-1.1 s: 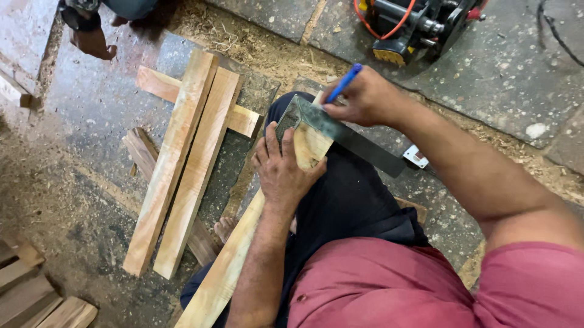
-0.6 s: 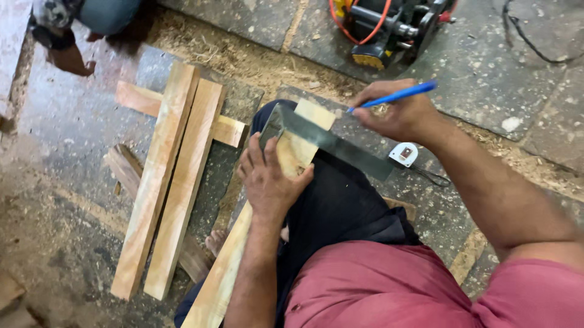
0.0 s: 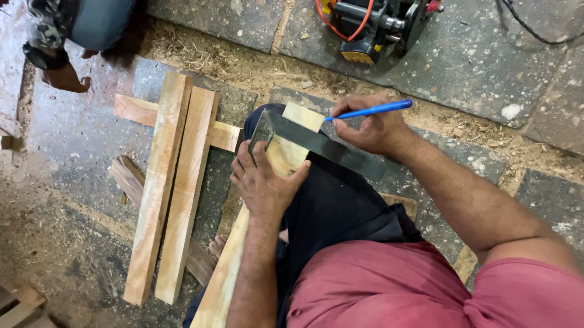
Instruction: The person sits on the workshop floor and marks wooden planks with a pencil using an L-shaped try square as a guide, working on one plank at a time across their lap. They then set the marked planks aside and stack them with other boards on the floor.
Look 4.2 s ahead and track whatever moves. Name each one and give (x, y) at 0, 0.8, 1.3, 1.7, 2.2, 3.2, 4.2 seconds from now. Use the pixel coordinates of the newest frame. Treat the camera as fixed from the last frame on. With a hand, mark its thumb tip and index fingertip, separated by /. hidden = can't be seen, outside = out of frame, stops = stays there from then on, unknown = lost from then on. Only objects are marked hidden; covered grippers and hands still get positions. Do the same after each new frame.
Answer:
long pale wooden plank: (233, 253) (233, 254) (231, 259) (227, 270) (258, 231) (162, 242) (159, 239)
metal L-shaped try square: (306, 139) (306, 129) (310, 128) (308, 118) (342, 11) (182, 85) (191, 149)
blue pencil: (370, 111) (361, 118) (301, 91) (357, 144) (379, 95) (234, 111) (177, 109)
left hand: (307, 165)/(262, 142) (307, 160)/(267, 135) (310, 155)/(270, 132) (314, 152)/(265, 127) (246, 247)/(241, 251) (176, 213)/(156, 221) (190, 163)/(165, 153)
right hand: (338, 126)/(336, 115) (332, 130)/(330, 121) (288, 100)/(285, 92) (348, 144)/(343, 114) (366, 86)/(377, 49) (227, 119)/(216, 89) (160, 120)/(162, 120)

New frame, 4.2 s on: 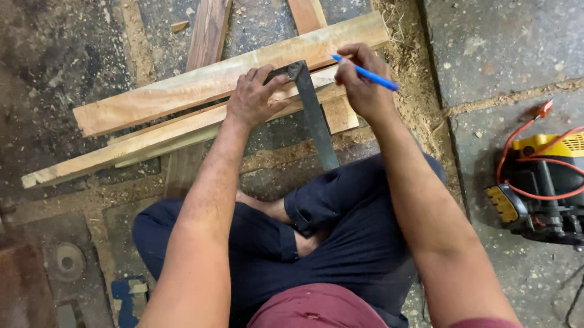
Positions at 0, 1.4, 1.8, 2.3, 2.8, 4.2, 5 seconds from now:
long pale wooden plank: (192, 126) (193, 126) (195, 124) (199, 125) (198, 124) (174, 140) (166, 137)
metal L-shaped try square: (309, 98) (310, 101) (316, 98) (330, 94) (330, 93) (342, 72) (519, 303)
blue pencil: (365, 73) (345, 84) (379, 64) (372, 70) (357, 76) (366, 126) (499, 327)
left hand: (290, 103)/(289, 73) (287, 105)/(290, 75) (301, 101)/(298, 71) (313, 95)/(311, 66) (311, 95)/(312, 65) (319, 79)/(302, 49) (212, 126)/(189, 98)
right hand: (343, 60)/(338, 58) (322, 87)/(324, 83) (352, 60)/(354, 56) (346, 65)/(353, 67) (340, 69)/(343, 70) (352, 124)/(365, 113) (496, 295)/(517, 307)

